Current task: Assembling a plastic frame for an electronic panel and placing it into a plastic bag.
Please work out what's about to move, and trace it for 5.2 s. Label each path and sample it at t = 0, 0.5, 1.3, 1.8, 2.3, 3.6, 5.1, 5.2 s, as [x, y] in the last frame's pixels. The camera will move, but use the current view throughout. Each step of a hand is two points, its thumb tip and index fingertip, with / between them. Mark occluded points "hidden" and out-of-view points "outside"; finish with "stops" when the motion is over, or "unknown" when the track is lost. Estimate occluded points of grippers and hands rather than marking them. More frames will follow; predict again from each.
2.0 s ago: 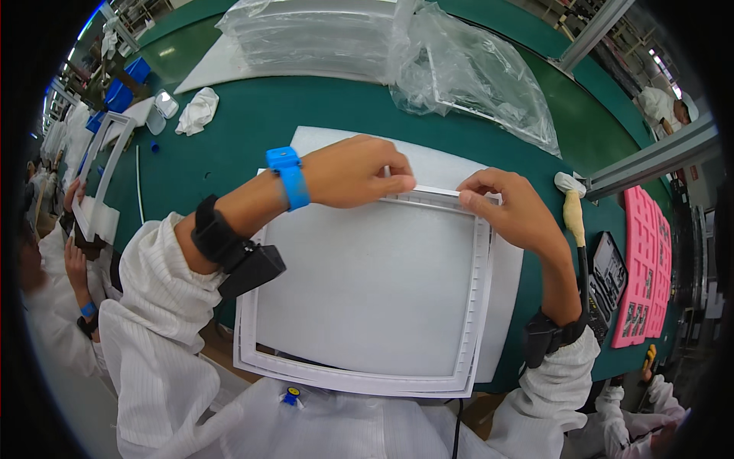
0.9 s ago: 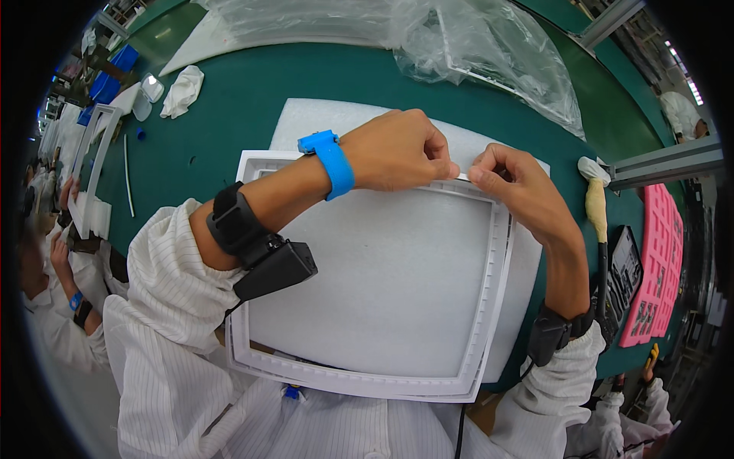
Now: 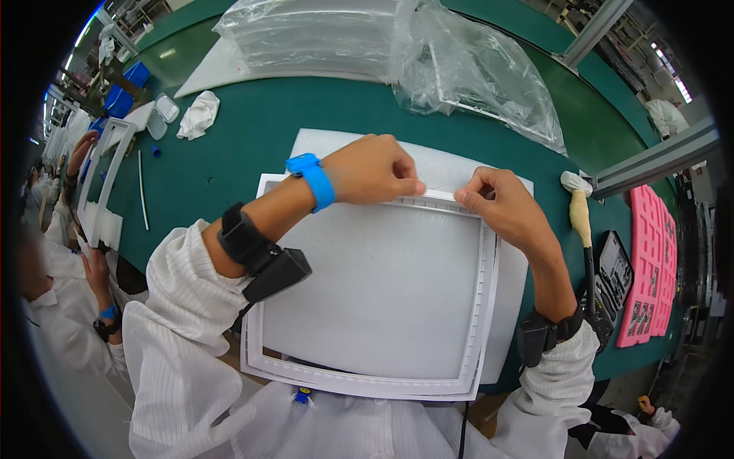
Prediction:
white rectangular plastic frame: [373, 288] [369, 287] [369, 288] [370, 287] [373, 289] [395, 278] [377, 288] [377, 287]
left hand: [422, 193]/[401, 192] [398, 190]/[378, 190] [373, 186]/[345, 188] [395, 187]/[381, 186] [476, 200]/[451, 197] [506, 235]/[500, 211] [492, 204]/[492, 199] [487, 203]/[491, 197]
right hand: [455, 196]/[472, 204] [426, 194]/[452, 202] [391, 189]/[426, 193] [488, 197]/[504, 195] [493, 198]/[493, 209] [504, 262]/[504, 263] [497, 221]/[499, 250] [496, 239]/[498, 262]

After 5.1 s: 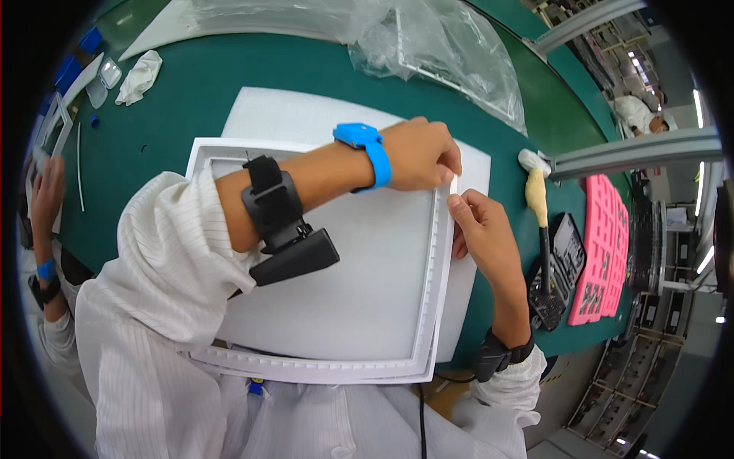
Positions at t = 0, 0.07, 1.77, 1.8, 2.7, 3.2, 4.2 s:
white rectangular plastic frame: [321, 263] [322, 261] [336, 263] [337, 263] [344, 267] [346, 262] [349, 263]
left hand: [448, 177]/[448, 171] [443, 175]/[447, 169] [408, 148]/[393, 147] [412, 150]/[398, 148] [423, 156]/[402, 156] [390, 147]/[350, 145] [468, 193]/[450, 176]
right hand: [453, 194]/[452, 225] [450, 213]/[452, 237] [436, 153]/[439, 161] [438, 155]/[440, 163] [433, 161]/[444, 172] [397, 155]/[437, 171] [463, 215]/[468, 224]

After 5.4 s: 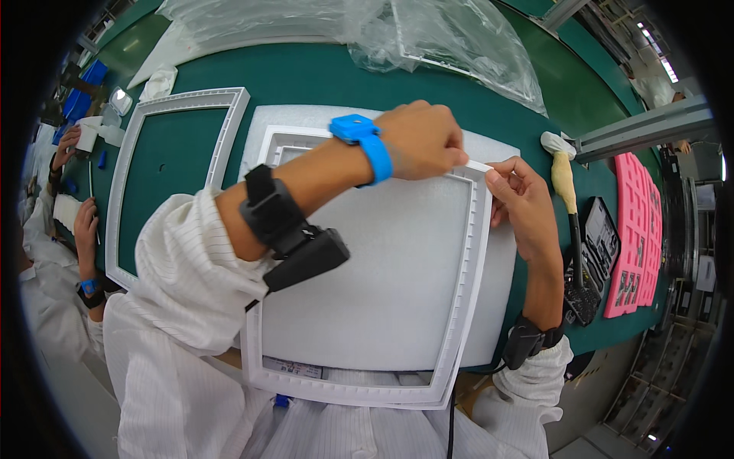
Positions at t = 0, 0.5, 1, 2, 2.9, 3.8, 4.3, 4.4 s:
white rectangular plastic frame: [369, 265] [365, 269] [361, 232] [368, 218] [363, 225] [364, 235] stops
left hand: [458, 158]/[446, 156] [416, 145]/[401, 139] [397, 108]/[398, 98] [474, 273]/[471, 269] [438, 298]/[444, 285] [406, 377]/[411, 355] stops
right hand: [485, 176]/[486, 177] [483, 208]/[490, 200] [471, 302]/[478, 296] [481, 299]/[482, 303] [474, 310]/[484, 305] [443, 371]/[473, 327] [417, 383]/[460, 324] [416, 381]/[462, 323]

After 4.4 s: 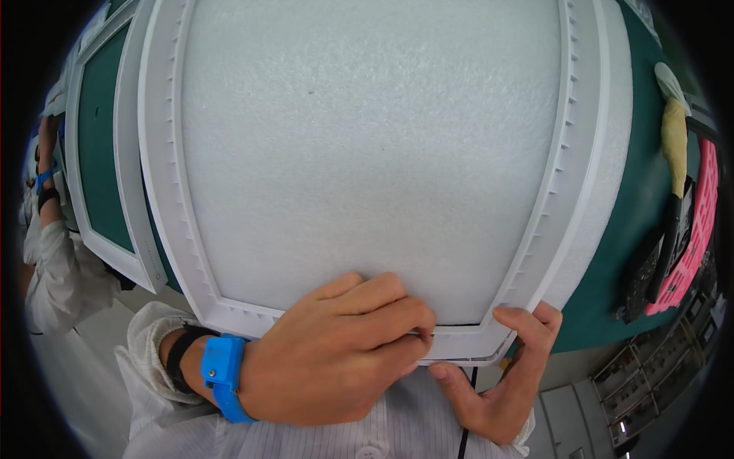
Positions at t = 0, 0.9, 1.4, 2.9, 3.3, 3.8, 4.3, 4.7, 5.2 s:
white rectangular plastic frame: [367, 145] [368, 131] [365, 125] [409, 157] [407, 147] [424, 102] [399, 153] [420, 139] [422, 126]
left hand: [404, 375]/[419, 353] [392, 358]/[419, 340] [385, 343]/[410, 330] [249, 179]/[200, 109] [242, 226]/[220, 186] [115, 313]/[121, 193] [207, 135]/[177, 59] [233, 129]/[193, 49] [224, 65]/[221, 48]
right hand: [421, 375]/[503, 313] [469, 355]/[508, 315] [489, 338]/[481, 319] [583, 257]/[597, 250] outside [690, 132]/[690, 143] [566, 245]/[569, 266] [592, 225]/[596, 251] [622, 169]/[632, 193]

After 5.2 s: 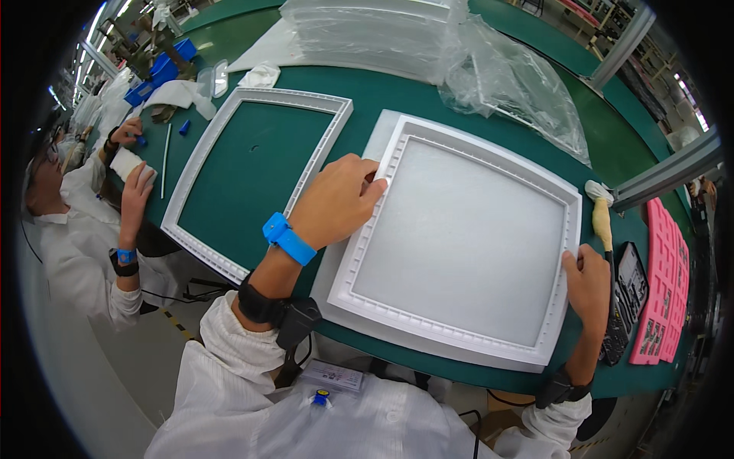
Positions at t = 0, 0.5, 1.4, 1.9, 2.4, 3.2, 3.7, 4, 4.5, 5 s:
white rectangular plastic frame: [461, 241] [484, 242] [495, 231] [524, 192] [517, 143] [504, 135] [492, 175] [485, 171] [476, 179] [468, 179]
left hand: [382, 185]/[371, 174] [374, 202]/[384, 185] [361, 203]/[382, 189] [400, 271]/[383, 179] [384, 255]/[360, 168] [358, 238]/[317, 163] [335, 236]/[316, 190] [332, 228]/[315, 190] [335, 227]/[321, 190] [352, 230]/[337, 195]
right hand: [566, 253]/[578, 266] [611, 233]/[593, 227] [623, 245]/[598, 223] [654, 291]/[639, 266] [651, 294]/[655, 250] [645, 313]/[649, 257] [625, 262]/[607, 228] [616, 260]/[596, 224] [601, 256]/[585, 224] [600, 254]/[585, 228]

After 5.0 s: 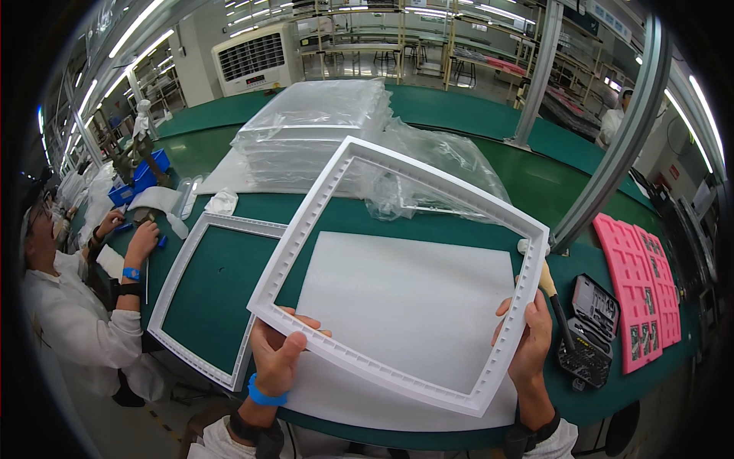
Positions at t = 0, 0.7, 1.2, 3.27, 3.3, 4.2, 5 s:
white rectangular plastic frame: [399, 275] [391, 275] [422, 313] [408, 353] stops
clear plastic bag: [413, 178] [413, 178] [413, 178] [419, 170] [418, 171] [355, 162] [166, 291]
left hand: [297, 334]/[286, 307] [301, 334]/[293, 306] [290, 326]/[306, 339] [385, 203]/[382, 199] [381, 200]/[380, 196] [330, 145]/[318, 103] [87, 207]/[94, 193]
right hand: [533, 302]/[516, 285] [521, 301]/[516, 281] [560, 293]/[540, 278] [447, 217]/[452, 212] [452, 217]/[456, 209] [437, 134]/[429, 141] [331, 273]/[342, 276]

